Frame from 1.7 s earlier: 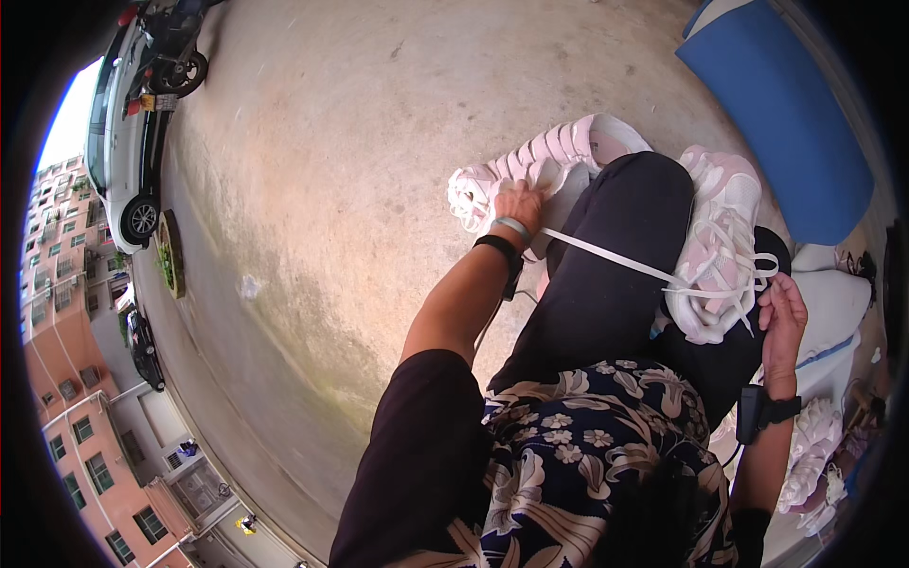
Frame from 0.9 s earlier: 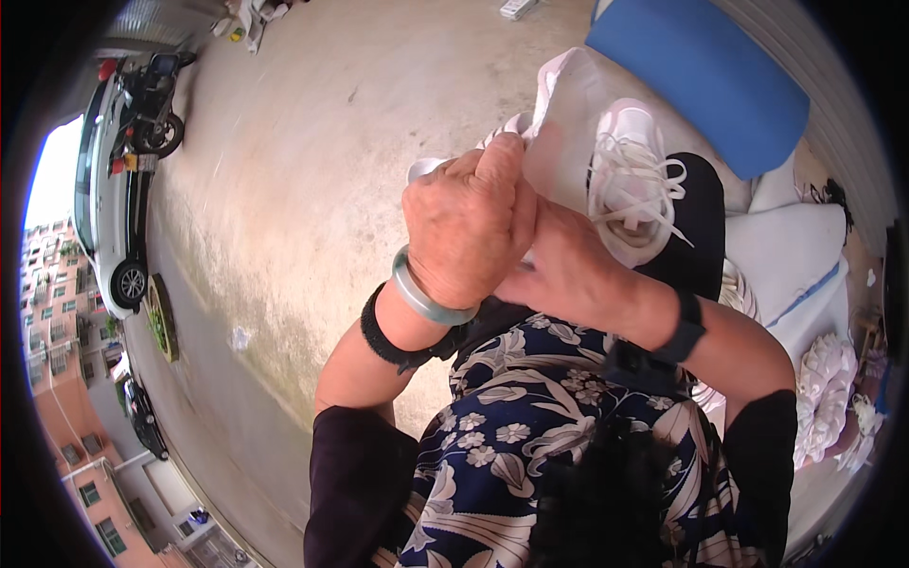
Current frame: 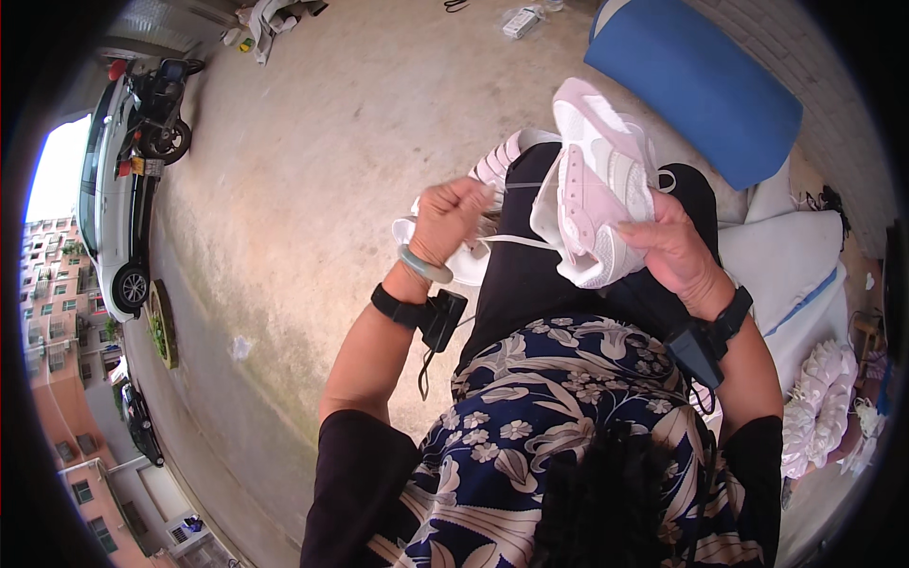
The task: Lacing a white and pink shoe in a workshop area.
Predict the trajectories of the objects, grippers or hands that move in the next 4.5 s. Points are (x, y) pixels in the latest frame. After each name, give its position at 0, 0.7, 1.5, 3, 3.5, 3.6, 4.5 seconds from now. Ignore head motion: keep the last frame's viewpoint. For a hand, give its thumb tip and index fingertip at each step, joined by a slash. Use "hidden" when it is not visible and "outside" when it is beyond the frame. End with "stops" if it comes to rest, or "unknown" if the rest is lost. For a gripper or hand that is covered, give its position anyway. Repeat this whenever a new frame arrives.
white and pink shoe upper: (599, 185) (624, 183) (643, 213) (618, 196) (583, 190) (586, 191) (578, 108)
white and pink shoe upper with laces: (646, 153) hidden hidden (627, 208) (605, 208) (608, 208) (585, 142)
white shoe upper with pink tongue: (423, 244) (442, 215) stops
left hand: (484, 194)/(490, 207) (537, 196)/(537, 193) (589, 246)/(568, 255) (594, 278)/(608, 252) (571, 267)/(577, 238) (571, 266)/(576, 237) (585, 144)/(583, 132)
right hand: (625, 227)/(602, 191) (662, 234)/(631, 196) (677, 248)/(669, 224) (643, 191)/(662, 163) (633, 185)/(614, 198) (625, 190)/(609, 203) (661, 113)/(651, 115)

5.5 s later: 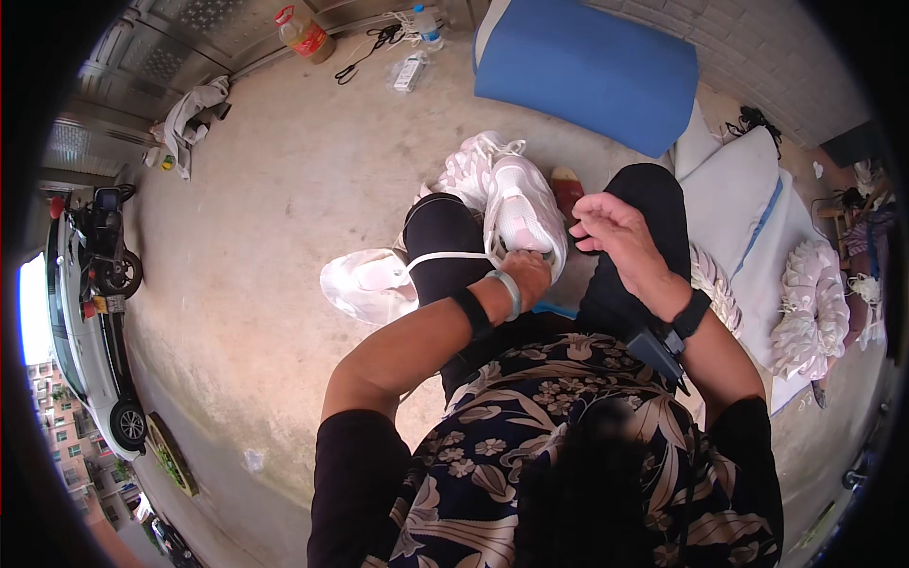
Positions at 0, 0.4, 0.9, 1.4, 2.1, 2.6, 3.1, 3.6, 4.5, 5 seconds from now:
white and pink shoe upper: (523, 216) (533, 220) (514, 227) (502, 224) (526, 221) (527, 211) (532, 203) (534, 214) stops
white shoelace: hidden hidden hidden (644, 281) (666, 230) (634, 238) (607, 239) (596, 238) (540, 206) (535, 203)
left hand: (535, 290)/(532, 273) (547, 289)/(546, 287) (533, 295)/(530, 293) (527, 305)/(521, 306) (547, 293)/(544, 292) (552, 289)/(553, 280) (591, 267)/(593, 237) (540, 254)/(544, 259) (528, 212)/(515, 206) (529, 210)/(517, 206)
right hand: (582, 216)/(574, 214) (694, 233)/(690, 226) (678, 303)/(677, 301) (642, 282)/(645, 286) (661, 241)/(661, 242) (631, 248)/(629, 248) (588, 270)/(584, 266) (653, 225)/(654, 223) (555, 203)/(552, 200) (554, 201)/(550, 198)

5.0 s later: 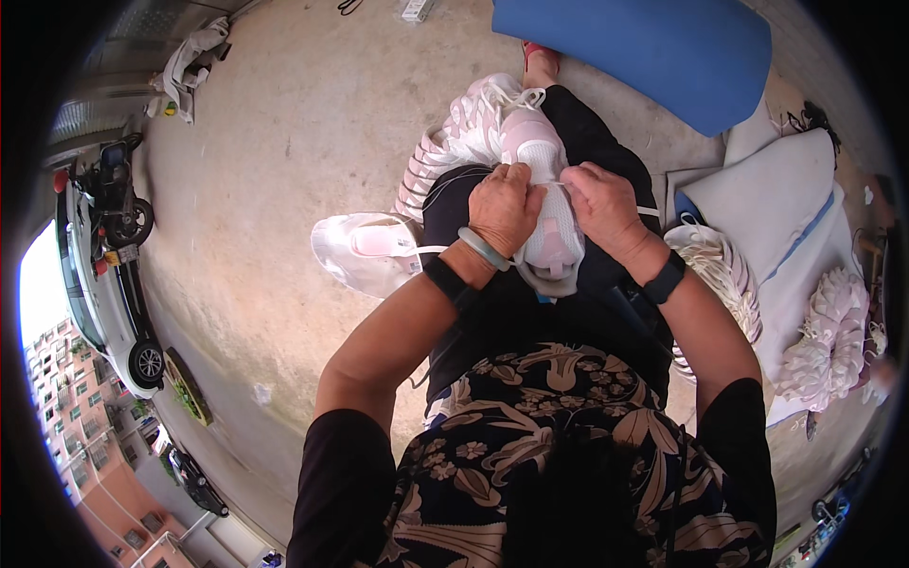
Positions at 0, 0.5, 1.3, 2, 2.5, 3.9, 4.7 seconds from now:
left hand: (540, 191)/(526, 185) (537, 188)/(522, 181) (527, 203)/(519, 189) (525, 200)/(522, 189) (529, 197)/(525, 184) (456, 234)/(452, 202) (302, 253)/(296, 246)
right hand: (573, 186)/(569, 182) (572, 187)/(566, 184) (563, 186)/(566, 180) (565, 187)/(570, 182) (554, 184)/(555, 183) (592, 194)/(594, 188) (732, 213)/(734, 210)

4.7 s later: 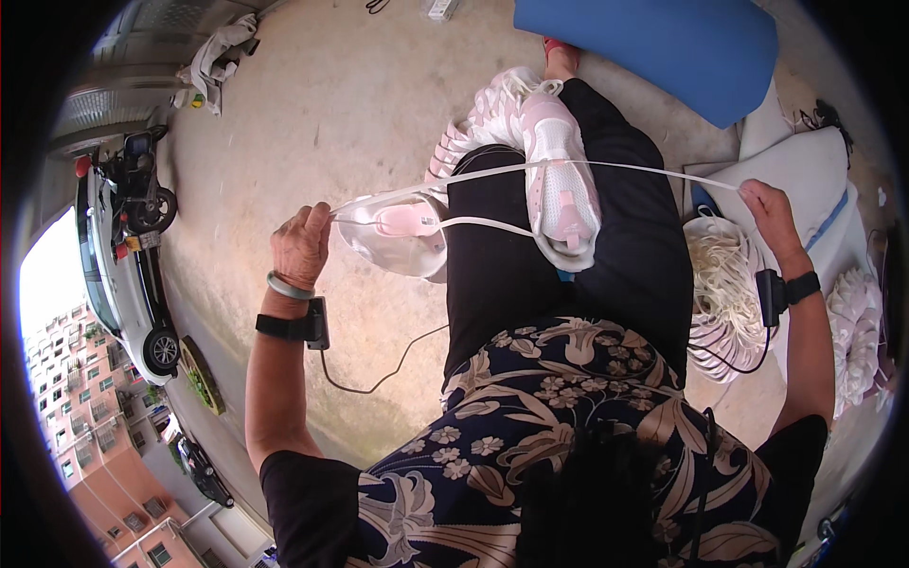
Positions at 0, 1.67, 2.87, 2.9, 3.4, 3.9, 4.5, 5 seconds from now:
left hand: (329, 218)/(324, 210) (156, 228)/(163, 238) (515, 163)/(526, 181) (516, 164)/(527, 182) (530, 181)/(534, 183) (531, 179)/(532, 183) (527, 182)/(528, 184) (525, 171)/(526, 172)
right hand: (744, 192)/(746, 191) (827, 133)/(824, 130) (627, 155)/(624, 167) (621, 155)/(616, 166) (588, 152)/(585, 154) (588, 158)/(588, 164) (579, 156)/(587, 158) (587, 154)/(588, 156)

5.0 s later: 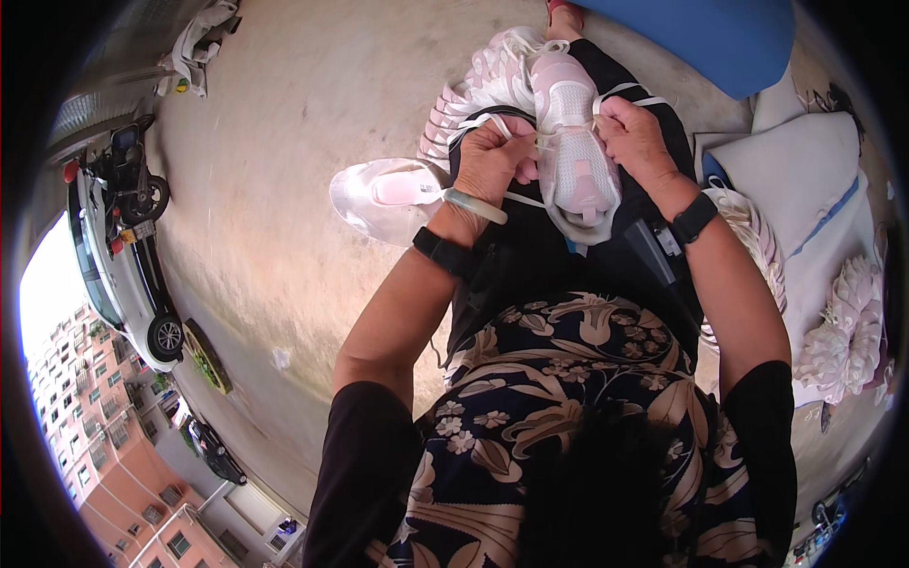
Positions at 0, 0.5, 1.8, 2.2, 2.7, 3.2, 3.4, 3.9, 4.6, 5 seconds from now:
white and pink shoe upper: (575, 149) (576, 148) (549, 157) (549, 157) (549, 157) (549, 157) (549, 157) (570, 140) stops
white shoelace: (570, 129) (564, 125) (459, 74) (341, 65) (413, 11) (531, 140) (557, 129) (560, 129) (555, 115) (556, 112)
left hand: (532, 136)/(534, 138) (502, 109)/(514, 119) (355, 19)/(361, 13) (360, 1)/outside outside (463, 40)/(470, 40) (489, 117)/(494, 124) (543, 126)/(546, 134) (544, 127)/(544, 134) (550, 113)/(543, 117)
right hand: (599, 118)/(600, 120) (593, 119)/(605, 130) (461, 264)/(435, 224) (470, 261)/(454, 228) (449, 294)/(451, 256) (514, 238)/(518, 203) (636, 150)/(639, 146) (587, 161)/(570, 145) (583, 156)/(573, 127) (584, 152)/(573, 123)

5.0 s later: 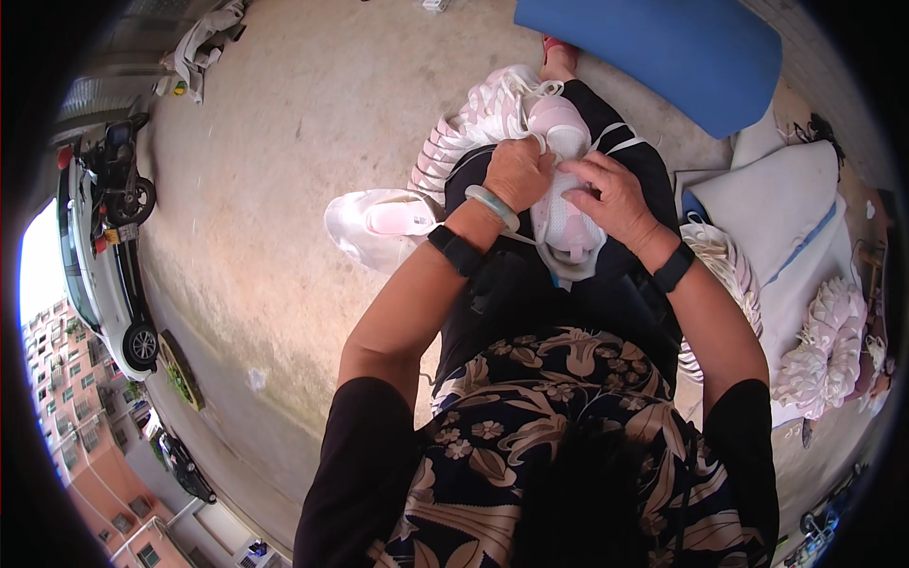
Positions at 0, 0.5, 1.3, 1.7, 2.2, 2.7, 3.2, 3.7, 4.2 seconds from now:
white shoelace: (551, 153) (548, 154) (548, 163) (548, 161) (570, 165) (551, 172) (551, 172) (552, 163) (602, 194)
left hand: (545, 154)/(538, 158) (551, 162)/(541, 169) (544, 192)/(536, 171) (535, 184)/(532, 171) (540, 189)/(537, 177) (543, 190)/(539, 176) (540, 187)/(542, 170) (542, 180)/(549, 164) (539, 192)/(546, 173)
right hand: (575, 193)/(566, 166) (574, 193)/(565, 167) (568, 177)/(559, 165) (561, 171)/(557, 164) (617, 136)/(608, 140) (558, 183)/(564, 178) (556, 185)/(567, 180) (557, 172)/(567, 169) (688, 250)/(696, 253)

